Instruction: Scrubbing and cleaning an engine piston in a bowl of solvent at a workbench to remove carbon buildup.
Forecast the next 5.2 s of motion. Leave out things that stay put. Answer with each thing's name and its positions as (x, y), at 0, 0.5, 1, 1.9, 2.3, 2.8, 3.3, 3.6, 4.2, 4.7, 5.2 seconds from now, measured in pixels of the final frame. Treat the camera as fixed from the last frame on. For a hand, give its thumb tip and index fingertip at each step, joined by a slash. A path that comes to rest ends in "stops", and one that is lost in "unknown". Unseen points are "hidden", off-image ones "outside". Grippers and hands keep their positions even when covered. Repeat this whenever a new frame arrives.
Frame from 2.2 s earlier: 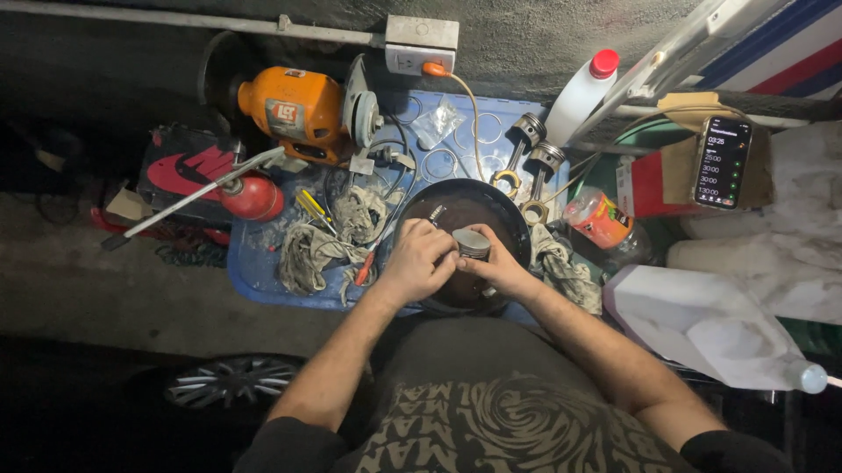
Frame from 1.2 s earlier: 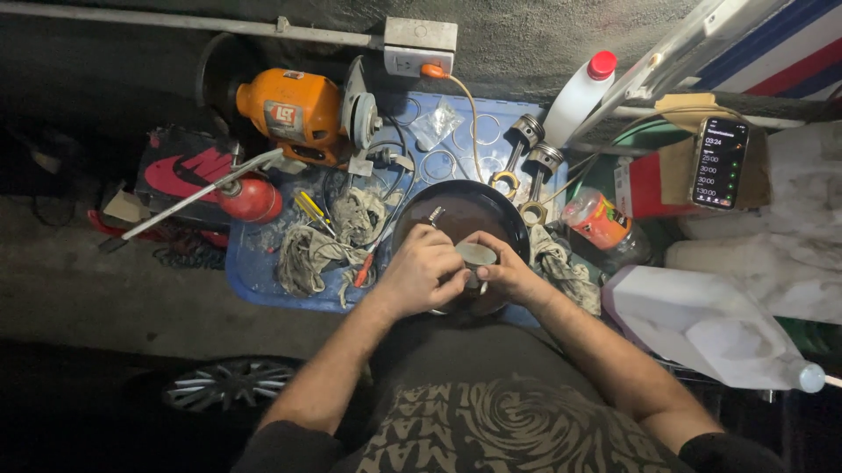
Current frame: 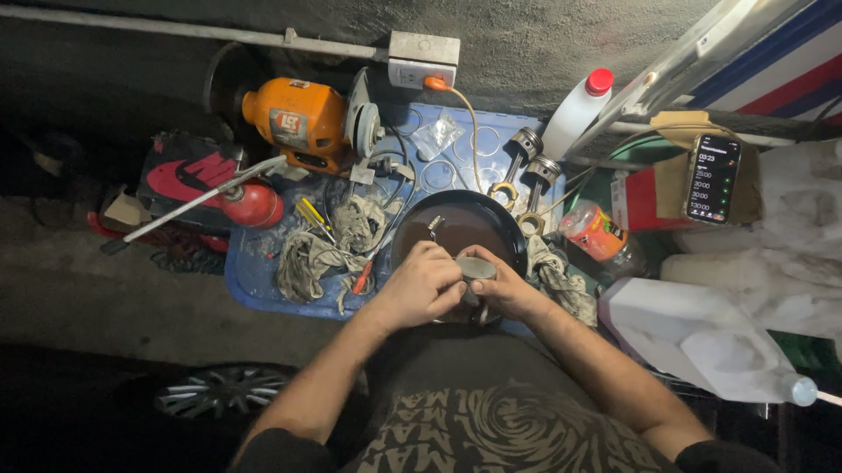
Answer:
left hand: (467, 284)/(448, 294) (462, 280)/(446, 288) (464, 285)/(444, 291) (468, 280)/(445, 281) (463, 270)/(447, 277) (469, 279)/(450, 285) (462, 282)/(442, 293) (465, 281)/(443, 295) (463, 281)/(442, 289) (459, 283)/(436, 291) (434, 270)/(436, 295)
right hand: (467, 286)/(454, 260) (463, 275)/(458, 256) (460, 280)/(461, 257) (477, 280)/(468, 239) (481, 269)/(453, 246) (478, 274)/(456, 254) (469, 275)/(455, 261) (468, 277)/(459, 263) (461, 274)/(458, 268) (462, 275)/(462, 262) (508, 256)/(484, 245)

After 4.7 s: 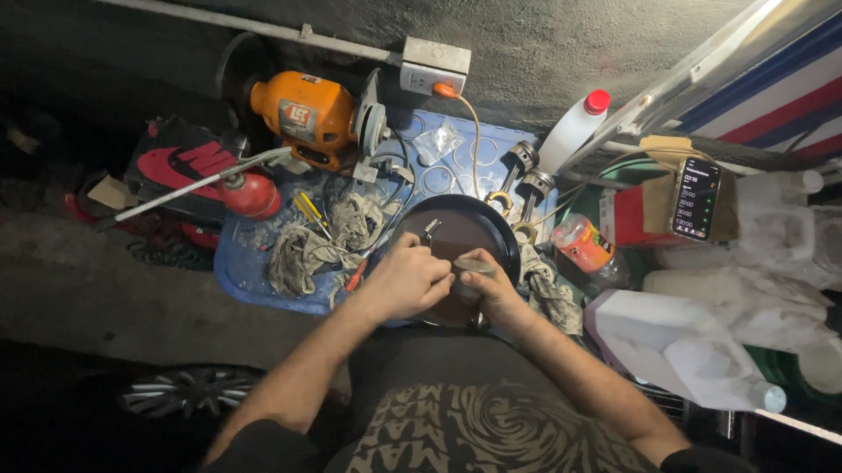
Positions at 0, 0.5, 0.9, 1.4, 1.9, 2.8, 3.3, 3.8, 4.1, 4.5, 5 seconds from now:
silver piston with connecting rod: (471, 273) (487, 263) (493, 251) (494, 253) (492, 255) (492, 262) (492, 261) (485, 256) (493, 253) (491, 257) (486, 264)
thin metal scraping tool: hidden (454, 264) (455, 256) hidden hidden (486, 250) (489, 247) (473, 250) (469, 250) (464, 251) (484, 248)
left hand: (459, 280)/(435, 288) (441, 262)/(440, 287) (441, 241)/(426, 265) (447, 259)/(444, 269) (449, 276)/(447, 279) (489, 256)/(477, 266) (492, 256)/(477, 267) (463, 248)/(463, 260) (450, 281)/(447, 277) (456, 258)/(449, 261) (485, 246)/(474, 259)
right hand: (460, 274)/(459, 262) (506, 257)/(482, 247) (512, 235)/(484, 237) (500, 238)/(480, 243) (502, 241)/(478, 244) (503, 240)/(482, 241) (501, 239)/(481, 243) (492, 236)/(474, 246) (504, 233)/(481, 242) (502, 233)/(478, 244) (493, 241)/(472, 247)

